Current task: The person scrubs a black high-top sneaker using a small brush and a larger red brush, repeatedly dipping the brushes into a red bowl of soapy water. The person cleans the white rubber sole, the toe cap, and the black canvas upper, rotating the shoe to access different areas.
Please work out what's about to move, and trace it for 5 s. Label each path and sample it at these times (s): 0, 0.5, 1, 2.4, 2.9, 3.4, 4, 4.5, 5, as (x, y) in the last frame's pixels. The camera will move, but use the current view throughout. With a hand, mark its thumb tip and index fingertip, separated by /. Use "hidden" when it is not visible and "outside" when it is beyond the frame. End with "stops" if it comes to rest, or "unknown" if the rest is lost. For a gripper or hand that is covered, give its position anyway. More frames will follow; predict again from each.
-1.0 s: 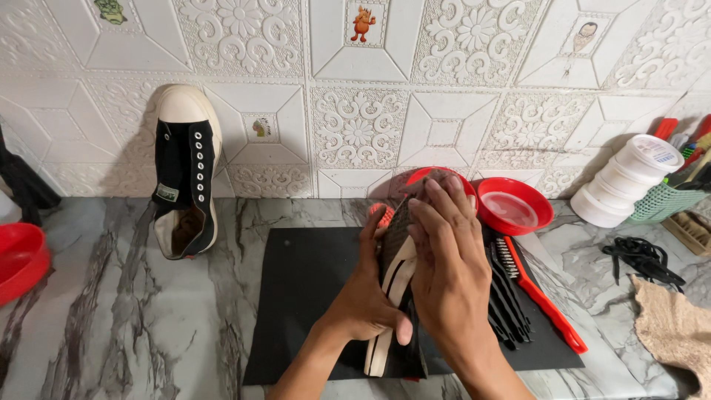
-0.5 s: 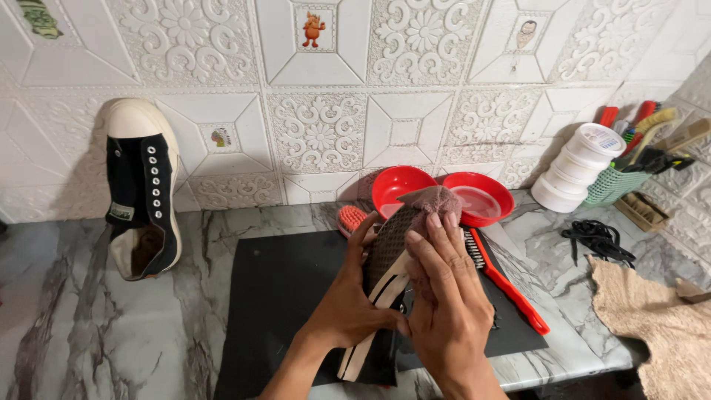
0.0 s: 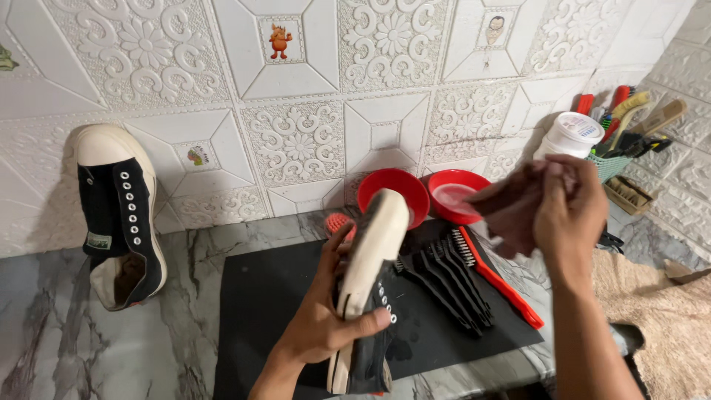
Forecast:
black high-top sneaker with white sole: (364, 294) (345, 292) (340, 280) (339, 283) (354, 284) (356, 291) (361, 287) (358, 292) (346, 283)
pink cloth: (518, 207) (575, 269) (536, 258) stops
long red brush: (497, 279) (497, 279) (513, 259) (425, 206) (414, 180) (396, 179) (413, 175) (413, 180) (413, 183)
left hand: (385, 312)/(348, 220) (352, 255)/(348, 208) (349, 226)/(358, 210) (351, 247)/(344, 214) (377, 261)/(368, 221) (379, 263)/(372, 223) (372, 266)/(370, 219) (369, 267)/(369, 219) (355, 263)/(364, 218)
right hand: (549, 169)/(540, 162) (495, 252)/(506, 250) (522, 259)/(526, 269) (435, 207)/(421, 203) (422, 168)/(430, 190) (402, 169)/(416, 191) (423, 163)/(435, 188) (419, 168)/(421, 190) (420, 173)/(427, 198)

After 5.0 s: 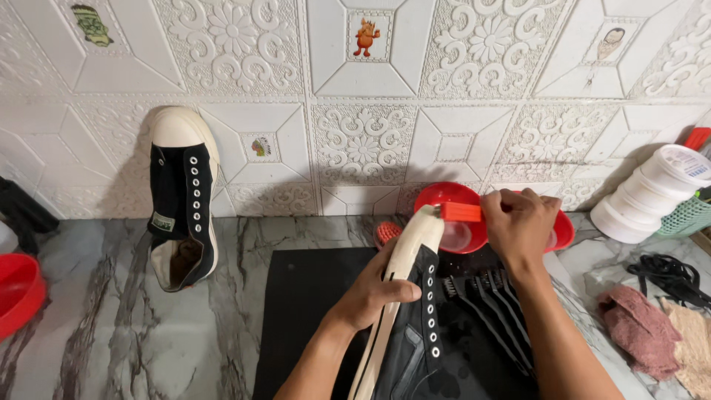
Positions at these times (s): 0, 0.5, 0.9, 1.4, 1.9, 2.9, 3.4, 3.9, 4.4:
black high-top sneaker with white sole: (402, 309) (415, 316) (418, 319) (419, 320) (360, 248) (378, 271) (372, 257) (359, 246) (365, 250)
long red brush: (495, 213) (473, 239) (493, 216) (478, 243) (548, 237) (486, 234) (488, 212) (464, 232) (463, 223)
left hand: (418, 291)/(426, 239) (437, 297)/(430, 238) (440, 298)/(436, 242) (441, 301)/(434, 243) (396, 281)/(333, 193) (395, 298)/(392, 226) (386, 280)/(345, 218) (354, 225)/(287, 196) (409, 284)/(305, 226)
right hand: (494, 198)/(499, 226) (483, 201)/(489, 227) (493, 196)/(501, 223) (482, 211)/(491, 236) (546, 221)/(563, 227) (479, 227)/(497, 228) (482, 205)/(498, 233) (432, 288)/(460, 256) (437, 223)/(437, 232)

